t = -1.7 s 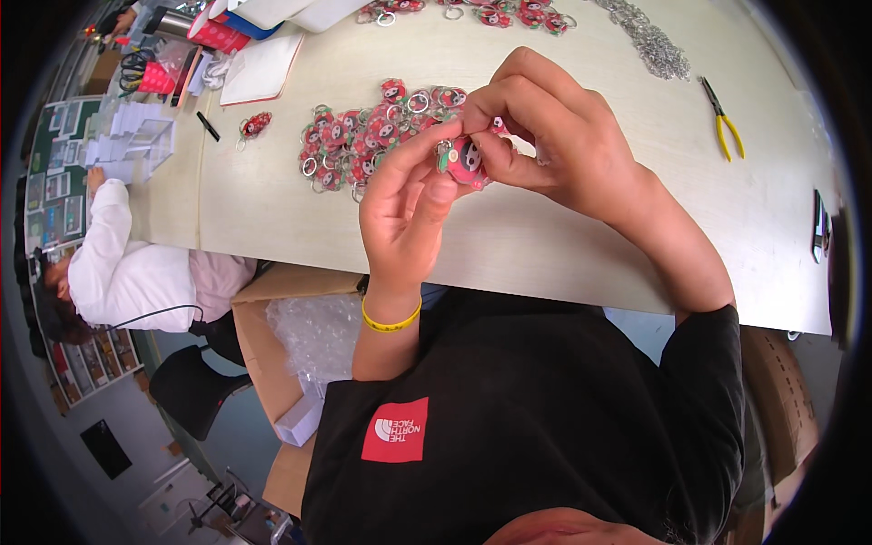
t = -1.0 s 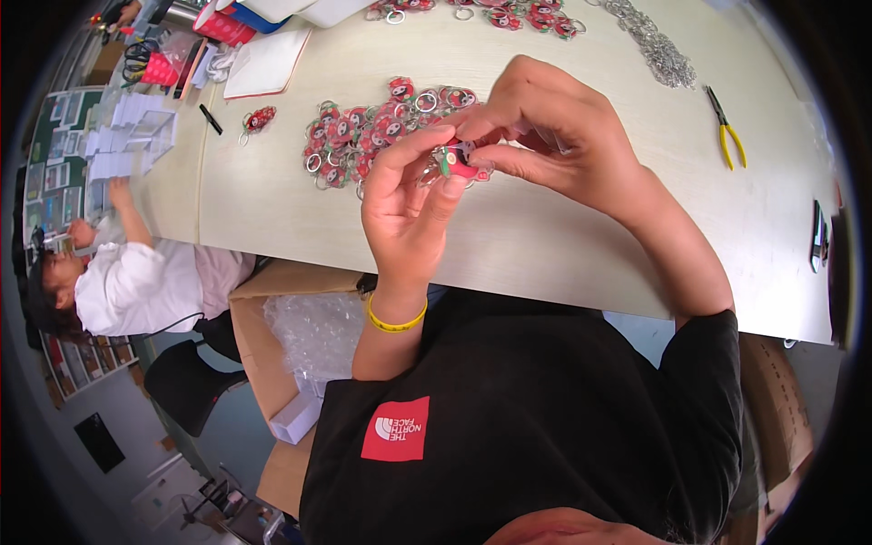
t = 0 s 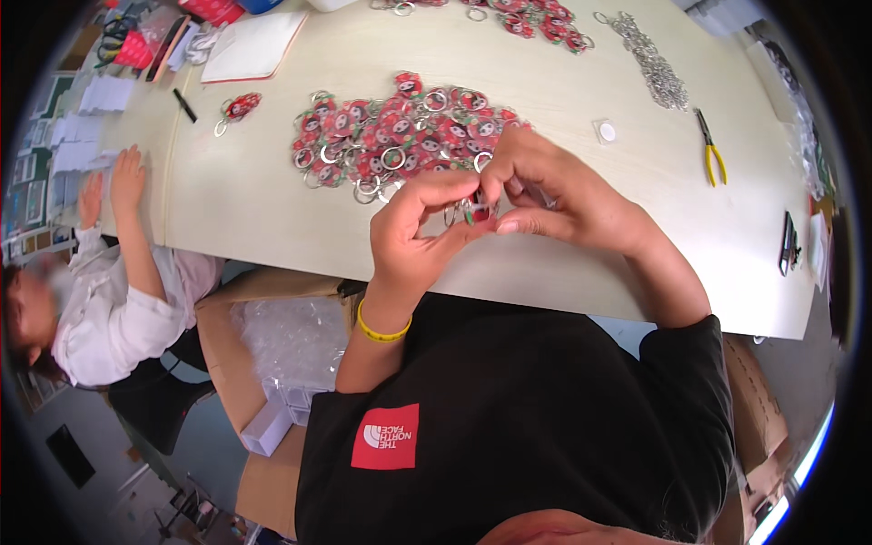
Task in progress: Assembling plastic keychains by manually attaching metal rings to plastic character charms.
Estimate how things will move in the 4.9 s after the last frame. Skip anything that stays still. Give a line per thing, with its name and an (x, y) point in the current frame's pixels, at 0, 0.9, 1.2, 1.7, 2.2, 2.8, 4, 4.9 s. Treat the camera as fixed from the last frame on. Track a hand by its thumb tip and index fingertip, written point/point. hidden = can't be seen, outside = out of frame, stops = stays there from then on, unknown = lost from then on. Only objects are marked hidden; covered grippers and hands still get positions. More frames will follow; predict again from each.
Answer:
red character keychain: (476, 210) (405, 186) (456, 194) (455, 191) (454, 187) hidden (471, 210) (462, 209)
red character keychain: hidden (486, 133) (480, 167) (482, 181) (487, 183) (489, 184) (500, 208) (476, 182)
wad of clear film scraps: hidden hidden (547, 170) (562, 187) hidden hidden hidden (550, 175)
left hand: (491, 228)/(470, 191) (370, 180)/(410, 150) (404, 167)/(464, 154) (454, 185)/(466, 149) (480, 200)/(479, 160) (477, 198)/(478, 158) (490, 218)/(496, 176) (435, 167)/(462, 177)
right hand: (502, 217)/(497, 200) (491, 145)/(479, 105) (501, 195)/(470, 140) (516, 197)/(507, 173) (518, 186)/(519, 176) (519, 195)/(519, 185) (528, 187)/(527, 169) (512, 184)/(511, 163)

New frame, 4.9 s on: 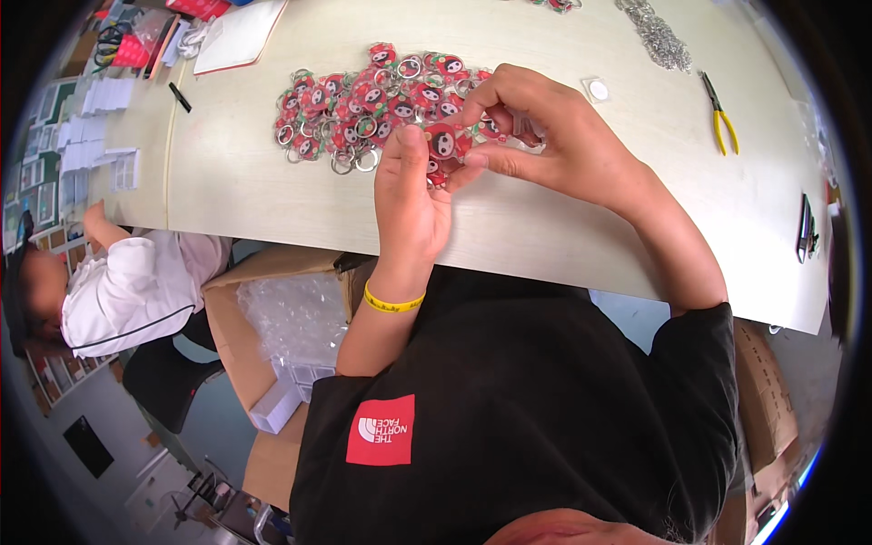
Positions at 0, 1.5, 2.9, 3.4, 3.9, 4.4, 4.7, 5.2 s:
red character keychain: (435, 172) (418, 166) (427, 298) (459, 293) (204, 143) (194, 116) (184, 130) (184, 130)
red character keychain: (444, 142) (452, 152) (465, 263) (485, 260) (215, 128) (194, 107) stops
left hand: (402, 131)/(434, 140) (451, 167)/(435, 134) (468, 246)/(445, 194) (491, 235)/(482, 203) (220, 123)/(215, 112) (209, 109)/(189, 96) (307, 107)/(297, 73) (418, 136)/(408, 98)
right hand: (480, 142)/(479, 119) (491, 161)/(485, 147) (479, 242)/(482, 221) (501, 218)/(504, 199) (542, 164)/(527, 148) (560, 151)/(549, 146) (580, 130)/(579, 147) (469, 109)/(453, 114)

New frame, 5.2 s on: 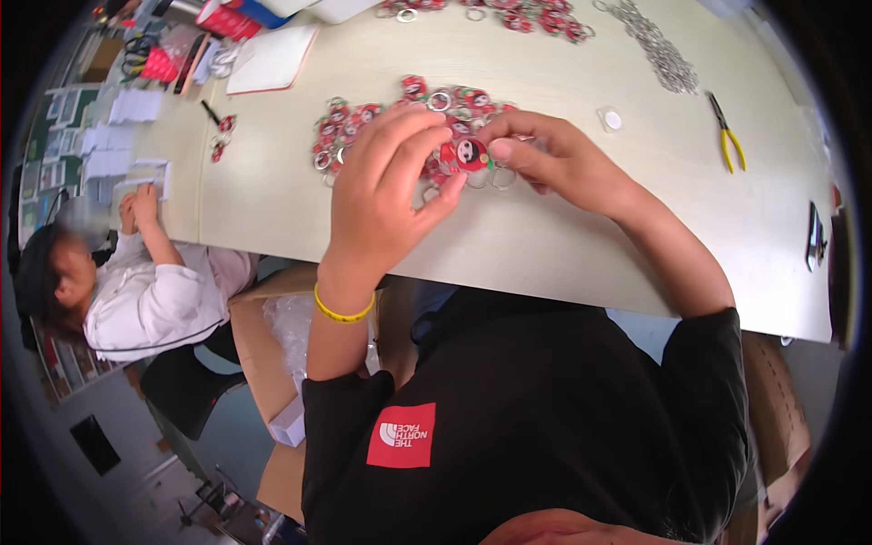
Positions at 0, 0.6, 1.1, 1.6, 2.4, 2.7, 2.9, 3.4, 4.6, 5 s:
red character keychain: (465, 155) (480, 169) (482, 185) (493, 186) (475, 160) (494, 154) (483, 169) (487, 163) (494, 157) (361, 189)
wad of clear film scraps: hidden (566, 195) (571, 192) (561, 187) (565, 150) (568, 155) (562, 164) (569, 197) (529, 121) (539, 77)
left hand: (453, 167)/(445, 133) (496, 193)/(462, 148) (496, 206)/(463, 165) (502, 210)/(475, 164) (472, 177)/(445, 130) (477, 180)/(475, 114) (473, 195)/(472, 115) (481, 194)/(469, 125) (502, 172)/(480, 133) (335, 187)/(355, 155)
right hand: (499, 144)/(483, 147) (517, 187)/(517, 170) (523, 195)/(520, 175) (523, 186)/(521, 172) (528, 147)/(513, 127) (518, 161)/(506, 170) (511, 170)/(503, 172) (521, 189)/(524, 170) (535, 114)/(542, 104) (523, 79)/(505, 76)

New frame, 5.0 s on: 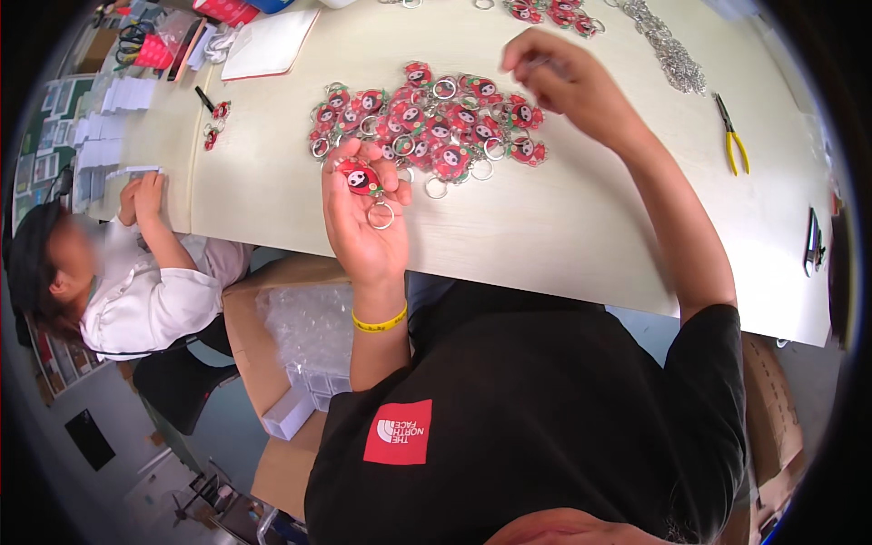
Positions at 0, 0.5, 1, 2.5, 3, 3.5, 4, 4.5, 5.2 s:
red character keychain: (360, 178) (361, 184) (412, 198) (401, 163) (412, 170) (412, 181) (428, 186) (411, 182) (429, 221)
red character keychain: hidden (416, 123) (418, 144) (427, 130) (439, 145) (432, 158) (460, 167) (436, 160) (468, 192)
wad of clear film scraps: (548, 68) (524, 99) (492, 142) (541, 78) (524, 129) (532, 176) (524, 114) (521, 168) (541, 206)
left hand: (333, 176)/(354, 142) (335, 172)/(354, 137) (395, 153)/(405, 116) (411, 145)/(403, 103) (431, 162)/(425, 105) (438, 183)/(413, 120) (462, 181)/(439, 135) (451, 178)/(414, 129) (485, 211)/(463, 161)
right hand: (531, 69)/(513, 65) (418, 130)/(403, 97) (442, 175)/(411, 123) (506, 91)/(499, 75) (473, 132)/(467, 137) (478, 184)/(478, 164) (490, 131)/(490, 111) (478, 179)/(478, 157) (497, 197)/(496, 178)

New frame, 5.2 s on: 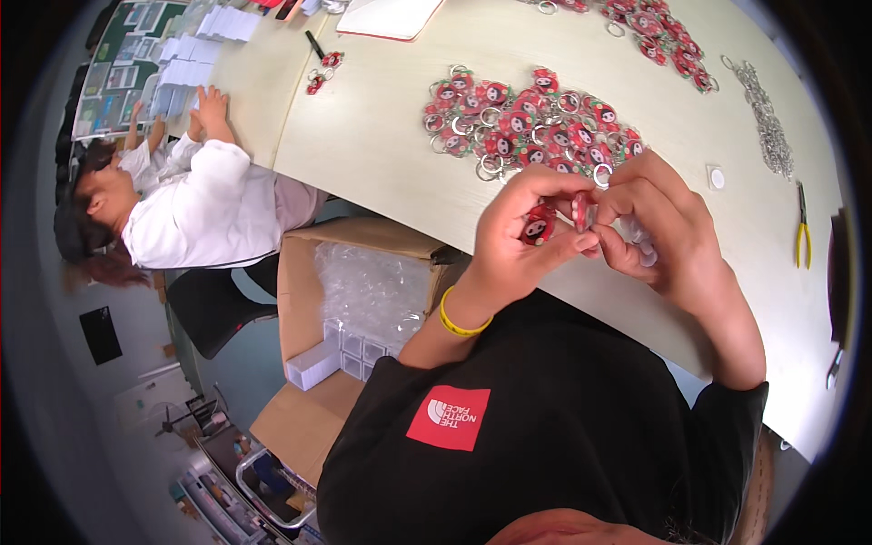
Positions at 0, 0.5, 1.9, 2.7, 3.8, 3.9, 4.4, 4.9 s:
red character keychain: (537, 226) (393, 93) hidden hidden hidden hidden hidden hidden
red character keychain: (580, 211) (414, 78) hidden hidden hidden hidden hidden hidden
red character keychain: hidden hidden (600, 172) (624, 166) (617, 167) (628, 178) (642, 196) (630, 204)
wad of clear film scraps: (642, 245) (750, 142) (661, 220) (675, 205) (680, 192) (680, 194) (710, 239) (681, 282)
left hand: (590, 233)/(583, 180) (429, 68)/(417, 54) (609, 188)/(608, 136) (616, 168)/(614, 133) (602, 153)/(594, 146) (608, 155)/(601, 143) (617, 234)/(609, 140) (637, 251)/(624, 169)
right hand: (603, 223)/(611, 207) (733, 117)/(723, 107) (625, 200)/(631, 183) (650, 189)/(664, 179) (653, 189)/(650, 177) (648, 194)/(644, 185) (667, 219)/(666, 193) (649, 242)/(660, 229)

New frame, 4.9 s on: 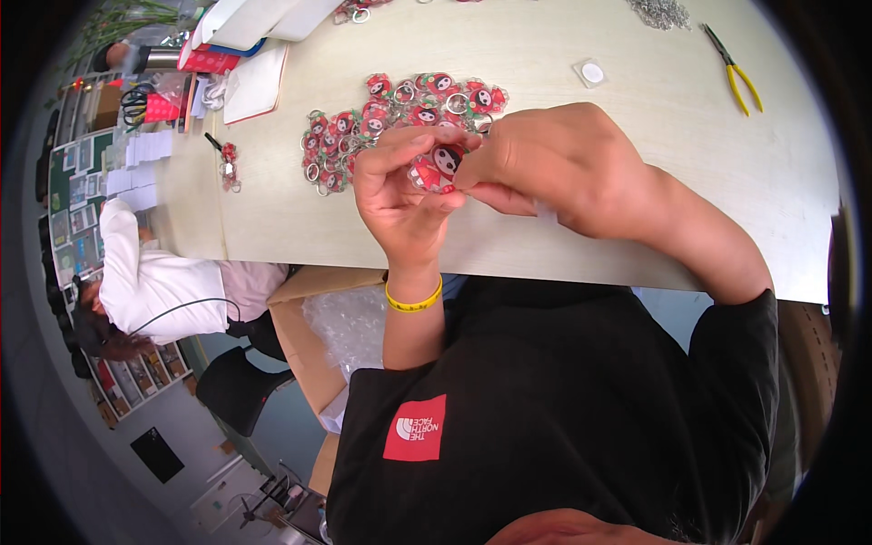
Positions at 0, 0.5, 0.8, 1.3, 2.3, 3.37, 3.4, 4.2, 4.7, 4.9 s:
red character keychain: (436, 169) (449, 173) (355, 157) (230, 173) hidden hidden hidden hidden hidden hidden
red character keychain: hidden hidden hidden (488, 136) (474, 105) (455, 173) (459, 174) (459, 183) (408, 166) (439, 173)
wad of clear film scraps: (546, 211) (536, 178) (581, 26) (570, 64) (521, 110) (546, 171) (547, 176) (560, 186) (537, 130) (527, 198)
left hand: (466, 208)/(417, 141) (475, 205)/(421, 147) (363, 168)/(328, 140) (238, 164)/(220, 157) (350, 141)/(354, 123) (468, 192)/(419, 117) (472, 191)/(425, 119) (448, 189)/(420, 134) (400, 187)/(372, 131) (430, 191)/(411, 131)
right hand: (489, 189)/(482, 173) (485, 158)/(478, 148) outside/(549, 2) (536, 26)/(535, 50) (475, 142)/(459, 103) (486, 153)/(467, 128) (491, 151)/(473, 127) (504, 217)/(504, 196) (482, 147)/(468, 129) (483, 178)/(464, 151)

